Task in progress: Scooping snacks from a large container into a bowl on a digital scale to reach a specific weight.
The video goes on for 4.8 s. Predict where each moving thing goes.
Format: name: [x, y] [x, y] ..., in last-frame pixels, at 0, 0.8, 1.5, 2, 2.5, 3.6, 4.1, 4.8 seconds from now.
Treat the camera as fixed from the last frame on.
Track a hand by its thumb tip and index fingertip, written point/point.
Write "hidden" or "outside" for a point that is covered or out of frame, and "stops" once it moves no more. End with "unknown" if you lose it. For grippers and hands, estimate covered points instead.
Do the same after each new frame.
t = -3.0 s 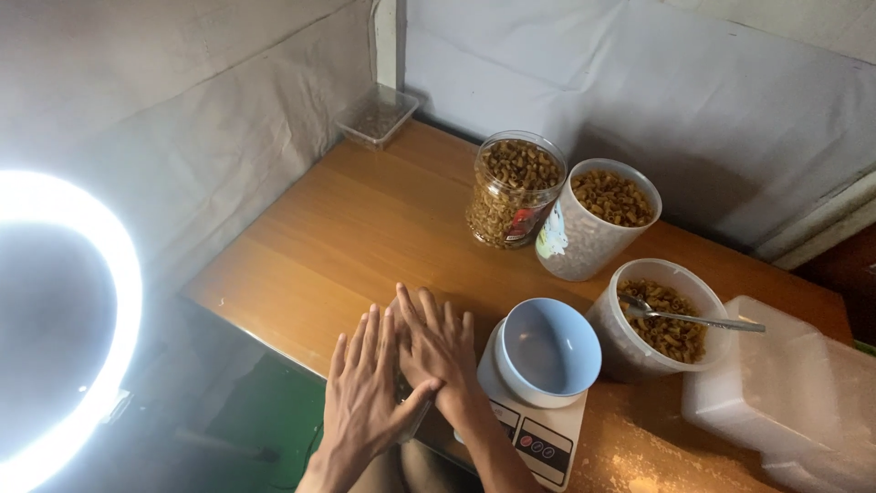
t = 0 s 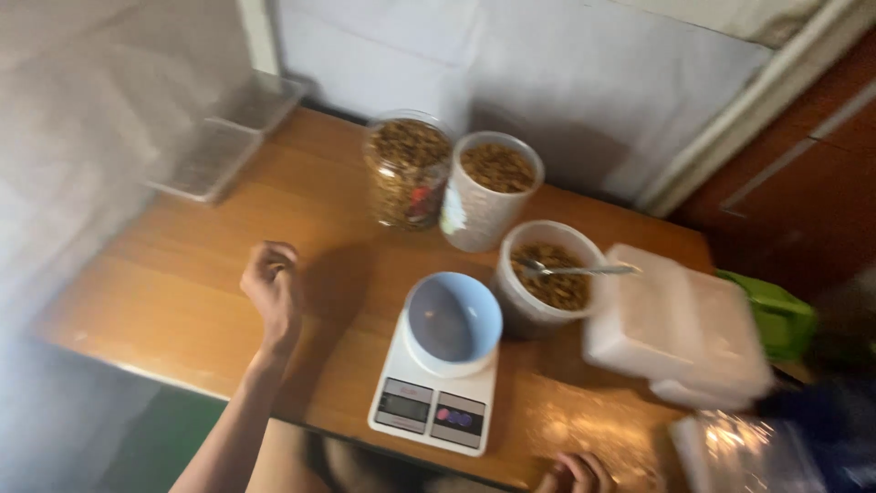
clear rectangular plastic container: [638, 310] [638, 310] [642, 300] [703, 284] [333, 378] [343, 342] stops
metal spoon: [578, 270] [578, 270] [578, 270] [578, 270] [578, 270] [576, 268] [566, 240] [580, 240]
left hand: [282, 279]/[296, 262] [327, 301]/[336, 292] [329, 297]/[346, 287] [329, 297]/[345, 290] [260, 276]/[262, 277] [326, 292]/[328, 265] [340, 269]/[341, 257] [315, 257]/[330, 263]
right hand: [561, 468]/[559, 457] [715, 408]/[712, 392] [690, 336]/[676, 326] [755, 346]/[747, 335] outside [600, 250]/[610, 251] [586, 218]/[579, 218] [599, 210]/[582, 234]

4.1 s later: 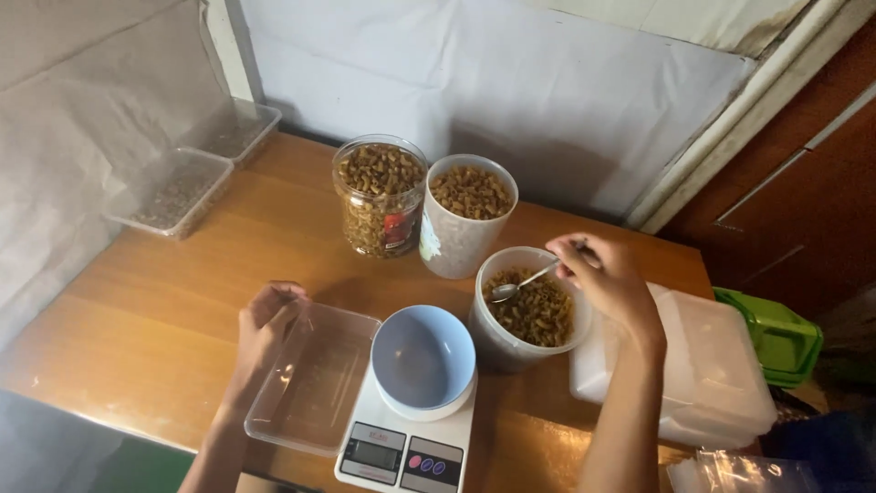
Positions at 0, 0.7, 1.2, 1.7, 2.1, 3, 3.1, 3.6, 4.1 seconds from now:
metal spoon: [539, 273] [557, 271] [563, 269] [547, 271] [518, 268] [546, 264] [548, 264] [564, 264] [516, 273]
left hand: [303, 306]/[306, 293] [279, 293]/[294, 299] stops
right hand: [558, 250]/[552, 249] [574, 240]/[559, 264] [597, 234]/[573, 255] [583, 223]/[559, 248] [547, 216]/[527, 249] [545, 235]/[537, 263] [565, 230]/[548, 260] [595, 225]/[571, 252] [537, 220]/[521, 259]

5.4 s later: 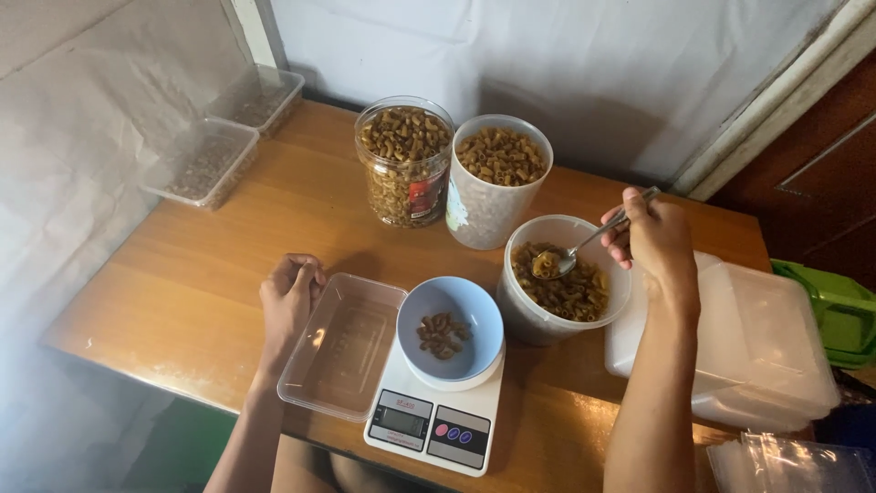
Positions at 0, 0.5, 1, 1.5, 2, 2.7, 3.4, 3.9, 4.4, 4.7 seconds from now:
metal spoon: [597, 234] [551, 234] [625, 214] [585, 233] [608, 230] [576, 220] [579, 232] [605, 228] [550, 227] [619, 223]
right hand: [630, 192]/[605, 219] [586, 181]/[563, 218] [643, 180]/[625, 212] [607, 192]/[585, 225] [646, 187]/[616, 217] [602, 176]/[580, 210] [598, 195]/[578, 226] [640, 187]/[611, 216] [579, 177]/[554, 216] [637, 184]/[617, 216]

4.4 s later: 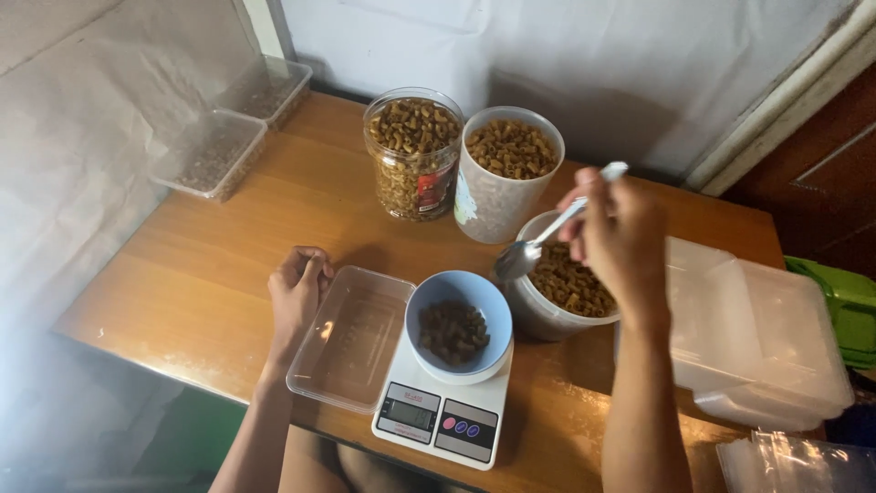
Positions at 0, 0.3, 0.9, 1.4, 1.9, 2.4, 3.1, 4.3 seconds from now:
metal spoon: [561, 220] [631, 217] [592, 227] [610, 223] [555, 229] [592, 226] [619, 230] [576, 234]
right hand: [593, 170]/[566, 210] [651, 178]/[629, 211] [617, 188]/[594, 217] [647, 181]/[616, 211] [589, 170]/[566, 211] [605, 188]/[592, 223] [653, 194]/[627, 219] [580, 199]/[575, 230]

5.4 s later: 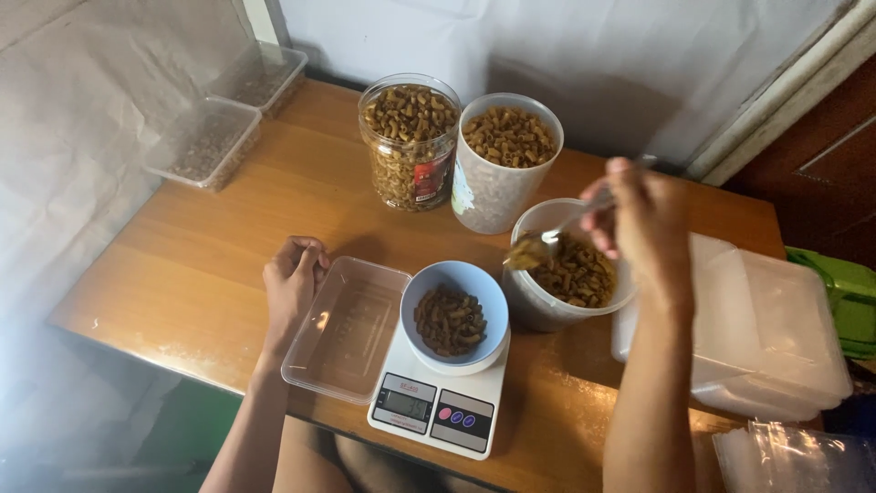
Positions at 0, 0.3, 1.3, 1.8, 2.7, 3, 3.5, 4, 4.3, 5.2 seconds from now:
metal spoon: [576, 216] [566, 205] [605, 217] [565, 223] [631, 203] [577, 221] [591, 218] [621, 217] [601, 215] [640, 207]
right hand: [618, 159]/[587, 198] [603, 157]/[572, 194] [634, 179]/[609, 206] [602, 166]/[575, 204] [666, 159]/[639, 198] [578, 192]/[576, 224] [619, 179]/[593, 209] [660, 173]/[632, 206] [631, 168]/[605, 207] [665, 164]/[639, 200]

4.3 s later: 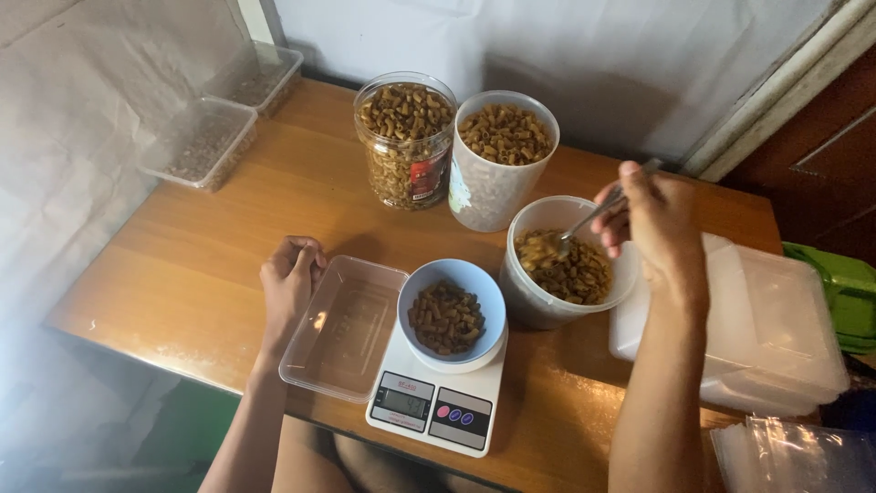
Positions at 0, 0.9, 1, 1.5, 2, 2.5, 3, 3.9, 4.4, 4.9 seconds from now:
metal spoon: [597, 211] [636, 202] [590, 210] [604, 213] [611, 208] [546, 211] [632, 199] [596, 212] [559, 220] [571, 196]
right hand: [626, 164]/[601, 203] [660, 159]/[635, 195] [606, 176]/[588, 208] [638, 174]/[607, 203] [649, 166]/[615, 196] [574, 166]/[550, 202] [657, 159]/[633, 191] [627, 173]/[599, 201] [591, 166]/[566, 205] [607, 166]/[572, 191]

